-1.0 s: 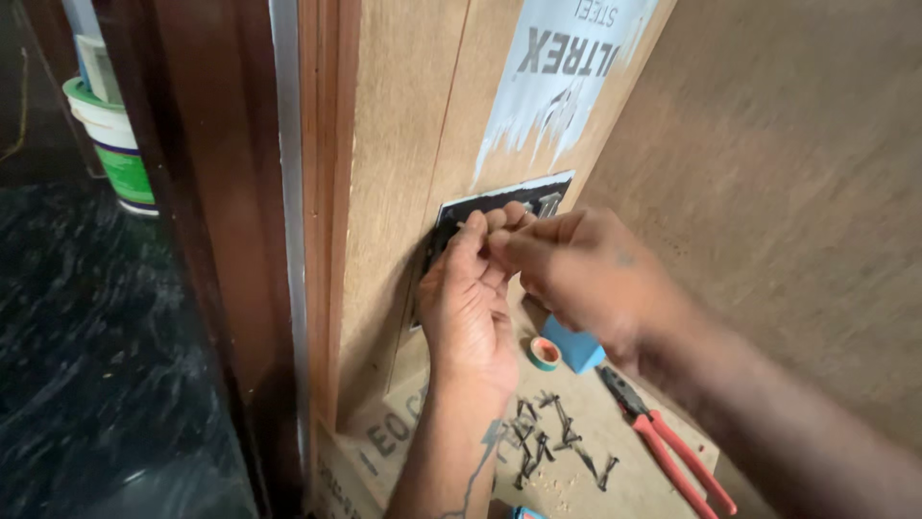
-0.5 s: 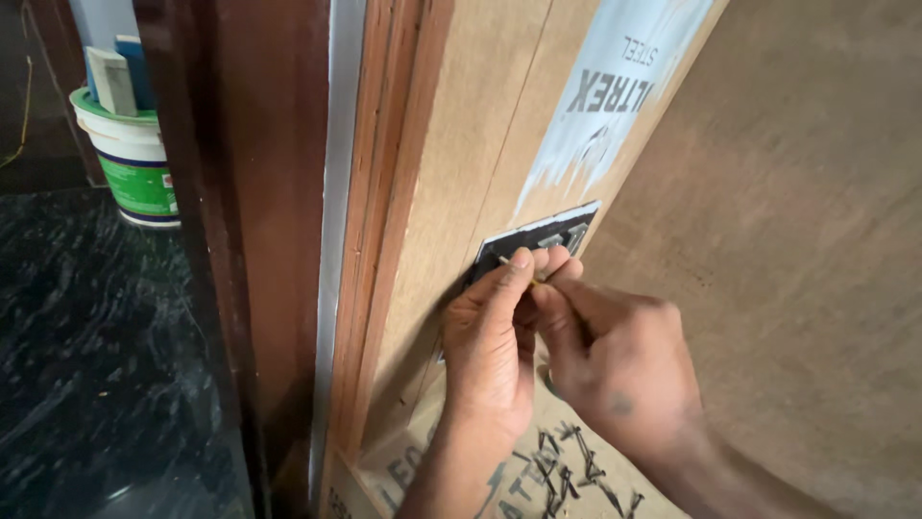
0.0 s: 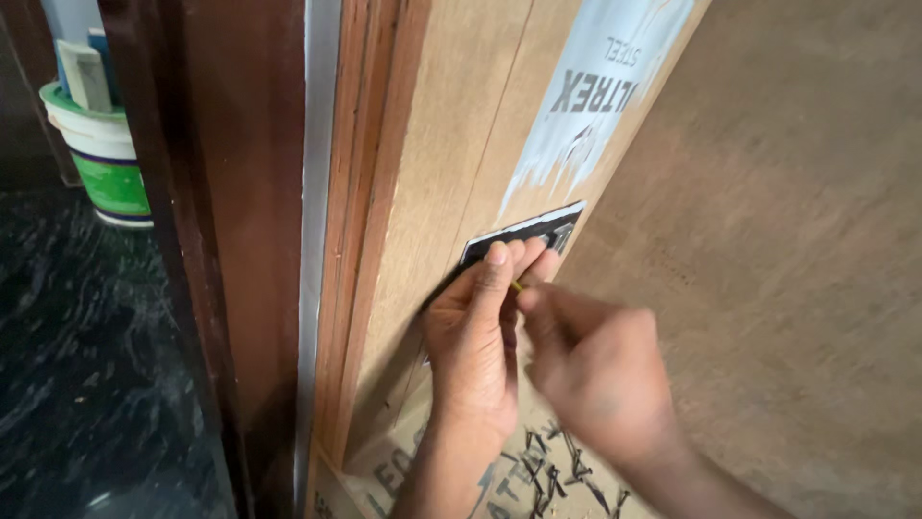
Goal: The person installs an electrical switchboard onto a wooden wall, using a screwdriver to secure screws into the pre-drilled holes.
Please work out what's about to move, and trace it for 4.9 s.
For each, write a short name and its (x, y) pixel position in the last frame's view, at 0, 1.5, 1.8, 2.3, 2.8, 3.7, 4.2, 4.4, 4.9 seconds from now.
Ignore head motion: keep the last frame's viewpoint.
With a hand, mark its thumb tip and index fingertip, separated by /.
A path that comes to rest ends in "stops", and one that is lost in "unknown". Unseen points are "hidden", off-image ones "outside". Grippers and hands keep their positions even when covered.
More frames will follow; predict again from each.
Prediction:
yellow screwdriver: (520, 288) (514, 265) (510, 275) (515, 282) (501, 285) (491, 259) (504, 261) (497, 259) (500, 246)
black electrical switchboard: (516, 248) (510, 230) (504, 243) (506, 249) (506, 246) (505, 239) (512, 237) (508, 233) (511, 241)
left hand: (496, 250)/(521, 247) (492, 246)/(514, 236) (480, 245)/(499, 237) (483, 253)/(501, 243) (466, 256)/(484, 244) (481, 255)/(517, 244) (483, 250)/(505, 241) (462, 240)/(480, 227) (458, 255)/(462, 280)
right hand: (533, 298)/(530, 273) (527, 266)/(534, 318) (517, 293)/(546, 292) (519, 299)/(544, 303) (501, 317)/(530, 296) (520, 256)/(500, 293) (519, 257)/(515, 301) (503, 273)/(510, 274) (521, 251)/(534, 282)

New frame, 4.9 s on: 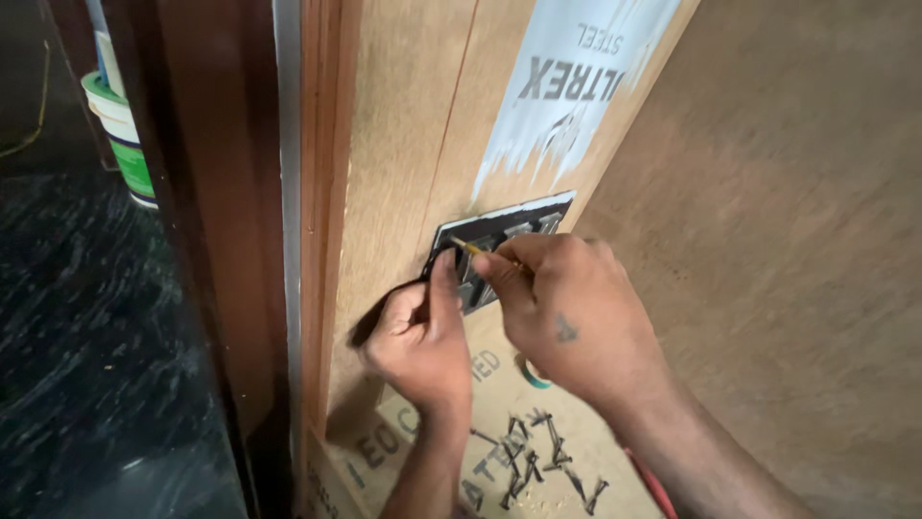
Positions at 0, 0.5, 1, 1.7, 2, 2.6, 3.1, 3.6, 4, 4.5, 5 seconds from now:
yellow screwdriver: (477, 252) (521, 197) (559, 204) (511, 183) (577, 206) (524, 225) (582, 205) (613, 201) (669, 208) (592, 225) (581, 225)
black electrical switchboard: (493, 248) (488, 261) (497, 258) (481, 253) (501, 251) (497, 258) (505, 265) (503, 268) (508, 257) (494, 265) (497, 267)
left hand: (441, 261)/(446, 285) (442, 259)/(446, 296) (443, 259)/(452, 308) (436, 254)/(448, 302) (436, 254)/(449, 306) (436, 251)/(447, 305) (453, 265)/(458, 313) (452, 268)/(455, 315) (445, 262)/(451, 312) stops
right hand: (496, 257)/(511, 288) (463, 219)/(497, 229) (489, 223)/(526, 234) (445, 214)/(487, 227) (501, 209)/(527, 232) (478, 245)/(524, 276) (545, 213)/(562, 214) (568, 202)/(586, 229) (611, 202)/(635, 231) (562, 229)/(575, 242) (534, 227)/(566, 248)

